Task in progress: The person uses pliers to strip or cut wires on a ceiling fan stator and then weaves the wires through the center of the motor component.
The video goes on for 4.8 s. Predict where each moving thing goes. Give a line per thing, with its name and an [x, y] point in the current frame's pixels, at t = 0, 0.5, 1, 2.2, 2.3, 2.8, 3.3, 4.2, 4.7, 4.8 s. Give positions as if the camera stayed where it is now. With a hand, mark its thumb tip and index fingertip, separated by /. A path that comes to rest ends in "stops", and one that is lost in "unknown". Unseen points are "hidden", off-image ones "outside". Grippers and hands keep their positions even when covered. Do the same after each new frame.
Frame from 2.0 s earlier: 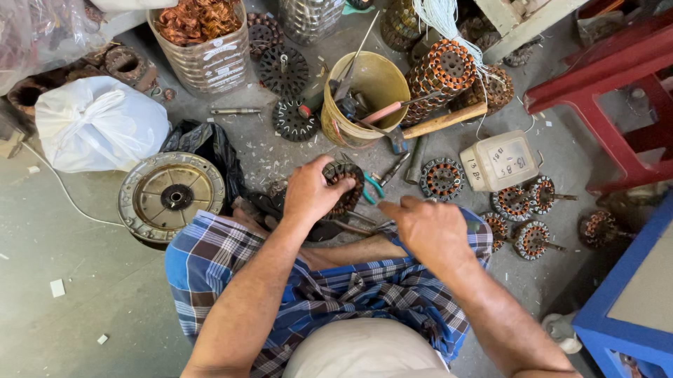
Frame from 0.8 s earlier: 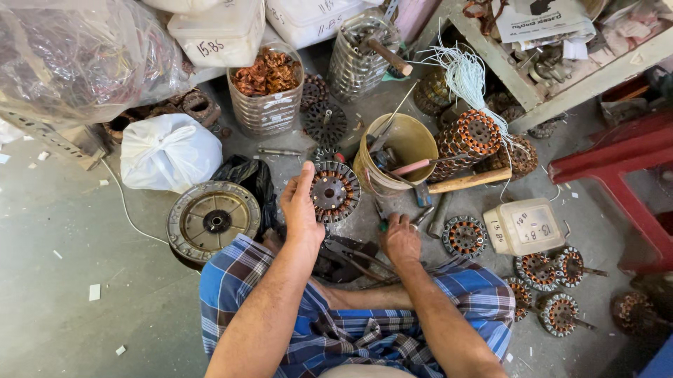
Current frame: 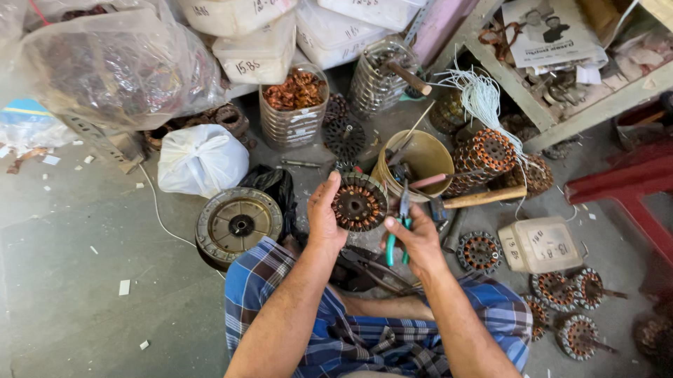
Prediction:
fan stator with cut copper windings: [357, 204] [356, 188] [354, 194] [353, 195] [353, 195] [361, 198] [366, 201] [379, 221] [327, 188] [324, 187]
green-handled long-nose pliers: [400, 226] [389, 225] [402, 263] [393, 247] [393, 246] [394, 245] [393, 251] [390, 278] [387, 212] [377, 182]
small copper coil piece: hidden hidden hidden hidden hidden hidden hidden [384, 243] [385, 179] [373, 147]
left hand: [334, 178]/[339, 184] [326, 171]/[358, 172] [354, 190]/[341, 176] [354, 191]/[340, 172] [355, 191]/[341, 171] [365, 197]/[354, 180] [368, 202]/[358, 181] [379, 220]/[376, 191] [326, 182]/[315, 176] [323, 179]/[312, 175]
right hand: [388, 221]/[389, 209] [383, 224]/[383, 210] [386, 283]/[401, 246] [387, 257]/[397, 269] [388, 257]/[396, 269] [387, 253]/[397, 261] [389, 255]/[391, 274] [406, 271]/[402, 304] [382, 225]/[387, 223] [376, 197]/[383, 192]

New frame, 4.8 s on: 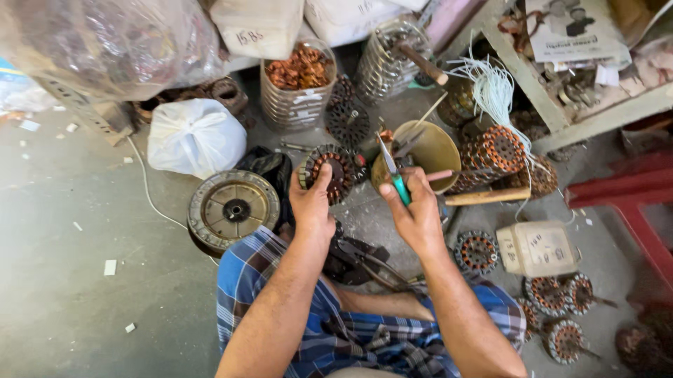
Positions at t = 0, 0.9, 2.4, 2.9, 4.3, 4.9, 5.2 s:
fan stator with cut copper windings: [328, 173] [319, 165] [362, 186] [329, 176] [329, 169] [345, 171] [355, 178]
green-handled long-nose pliers: [395, 175] [373, 137] [380, 252] [383, 232] [373, 217] [366, 227] [370, 241]
small copper coil piece: hidden hidden [369, 215] [370, 199] hidden hidden hidden
left hand: [327, 166]/[316, 161] [322, 160]/[304, 151] [359, 182]/[355, 163] [328, 169]/[316, 169] [333, 164]/[315, 152] [348, 172]/[337, 158] [352, 177]/[347, 160]
right hand: [384, 188]/[392, 183] [369, 153]/[365, 151] [395, 239]/[397, 273] [370, 240]/[377, 242] [366, 225]/[366, 232] [378, 221]/[375, 248] [384, 232]/[378, 262]

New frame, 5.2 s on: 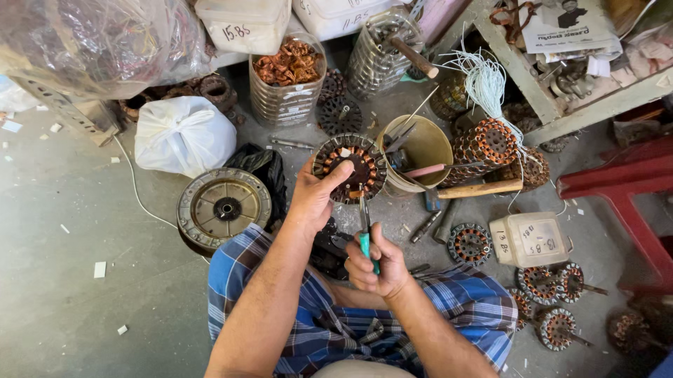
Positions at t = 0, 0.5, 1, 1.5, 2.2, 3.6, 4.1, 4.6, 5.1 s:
fan stator with cut copper windings: [349, 169] [304, 166] [303, 154] [316, 159] [325, 155] [310, 158] [304, 154] [320, 161] [332, 165]
green-handled long-nose pliers: [366, 233] [364, 174] [339, 105] [362, 207] [365, 205] [360, 139] [352, 131] [365, 208] [357, 215]
small copper coil piece: [357, 195] [348, 138] [313, 80] hidden hidden hidden hidden hidden hidden
left hand: [346, 169]/[341, 152] [305, 161]/[293, 159] [309, 146]/[297, 139] [320, 153]/[307, 148] [319, 149]/[316, 144] [300, 154]/[295, 151] [301, 147]/[294, 146] [318, 153]/[311, 150] [329, 160]/[325, 155]
right hand: [379, 223]/[374, 253] [360, 187]/[360, 179] [348, 125]/[349, 115] [361, 215]/[356, 219] [360, 213]/[367, 221] [354, 154]/[358, 149] [350, 147]/[351, 144] [360, 217]/[355, 219] [367, 212]/[363, 235]

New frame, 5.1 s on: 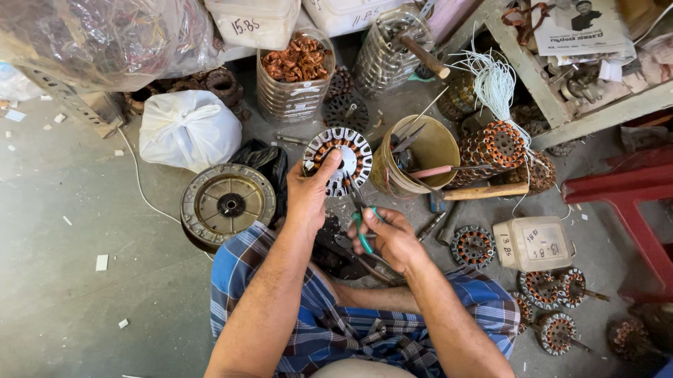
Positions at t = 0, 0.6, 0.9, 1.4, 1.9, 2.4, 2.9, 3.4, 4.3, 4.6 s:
fan stator with cut copper windings: [338, 162] [322, 164] [316, 154] [318, 151] [326, 158] [331, 160] [338, 161] [345, 166] [309, 148] [319, 153]
green-handled long-nose pliers: [361, 213] [383, 213] [372, 117] [372, 139] [375, 205] [377, 210] [364, 219] [364, 226] [364, 141] [372, 204]
small copper coil piece: hidden [368, 181] [362, 77] hidden hidden hidden hidden hidden hidden hidden
left hand: [334, 156]/[330, 151] [315, 153]/[312, 154] [291, 144]/[305, 149] [320, 149]/[306, 142] [328, 154]/[314, 147] [336, 157]/[320, 145] [341, 160]/[328, 147] [346, 166]/[338, 152] [311, 145]/[301, 141] [322, 152]/[313, 145]
right hand: [371, 210]/[366, 233] [371, 225]/[376, 227] [364, 131]/[374, 129] [367, 153]/[367, 153] [368, 215]/[378, 226] [368, 216]/[378, 223] [377, 211]/[375, 237] [371, 231]/[366, 252] [360, 156]/[359, 153] [366, 213]/[375, 221]

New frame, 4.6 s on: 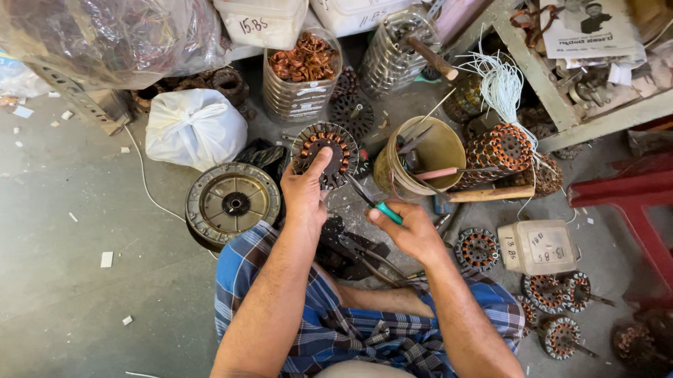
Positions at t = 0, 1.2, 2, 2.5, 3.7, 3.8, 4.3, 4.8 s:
fan stator with cut copper windings: [325, 154] [340, 163] [319, 157] [331, 161] [344, 171] [342, 170] [315, 157] [309, 149]
green-handled long-nose pliers: [377, 206] [364, 226] [360, 128] [379, 207] [369, 218] [374, 217] [394, 172] [356, 112]
left hand: [327, 153]/[318, 146] [342, 164]/[335, 153] [325, 153]/[314, 148] [336, 157]/[324, 147] [351, 168]/[344, 155] [351, 164]/[342, 150] [315, 153]/[306, 151] [312, 147]/[299, 135]
right hand: [371, 215]/[380, 223] [370, 233]/[365, 250] [358, 144]/[358, 137] [374, 216]/[377, 225] [370, 221]/[369, 242] [366, 222]/[377, 232] [384, 186]/[392, 189] [357, 126]/[365, 123]

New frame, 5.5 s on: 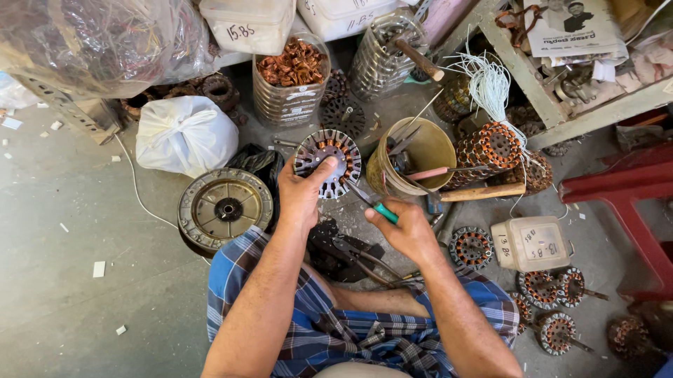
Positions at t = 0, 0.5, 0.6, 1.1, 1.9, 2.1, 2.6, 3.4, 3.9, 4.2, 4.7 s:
fan stator with cut copper windings: [327, 164] [342, 172] [346, 172] [322, 162] [317, 158] [321, 161] [329, 163] [327, 168] [316, 159] [309, 159] [320, 160]
green-handled long-nose pliers: [375, 206] [366, 222] [374, 229] [385, 181] [375, 176] [377, 205] [372, 208] [376, 237] [352, 95] [341, 100] [372, 209]
small copper coil piece: hidden hidden [363, 194] [377, 147] hidden hidden hidden hidden hidden hidden hidden
small copper coil piece: hidden hidden hidden hidden hidden hidden hidden [358, 205] [337, 61] hidden hidden
left hand: [334, 161]/[322, 146] [346, 170]/[339, 155] [349, 175]/[345, 157] [325, 163]/[308, 153] [317, 151]/[306, 144] [321, 154]/[310, 146] [331, 160]/[318, 148] [331, 158]/[319, 148] [315, 156]/[307, 154] [311, 151]/[299, 147] [322, 155]/[307, 146]
right hand: [368, 213]/[380, 221] [379, 217]/[379, 243] [387, 220]/[388, 249] [375, 192]/[377, 189] [370, 185]/[367, 186] [373, 215]/[370, 217] [365, 215]/[371, 230] [369, 235]/[380, 243] [350, 110]/[358, 103] [347, 120]/[351, 111] [367, 218]/[368, 223]

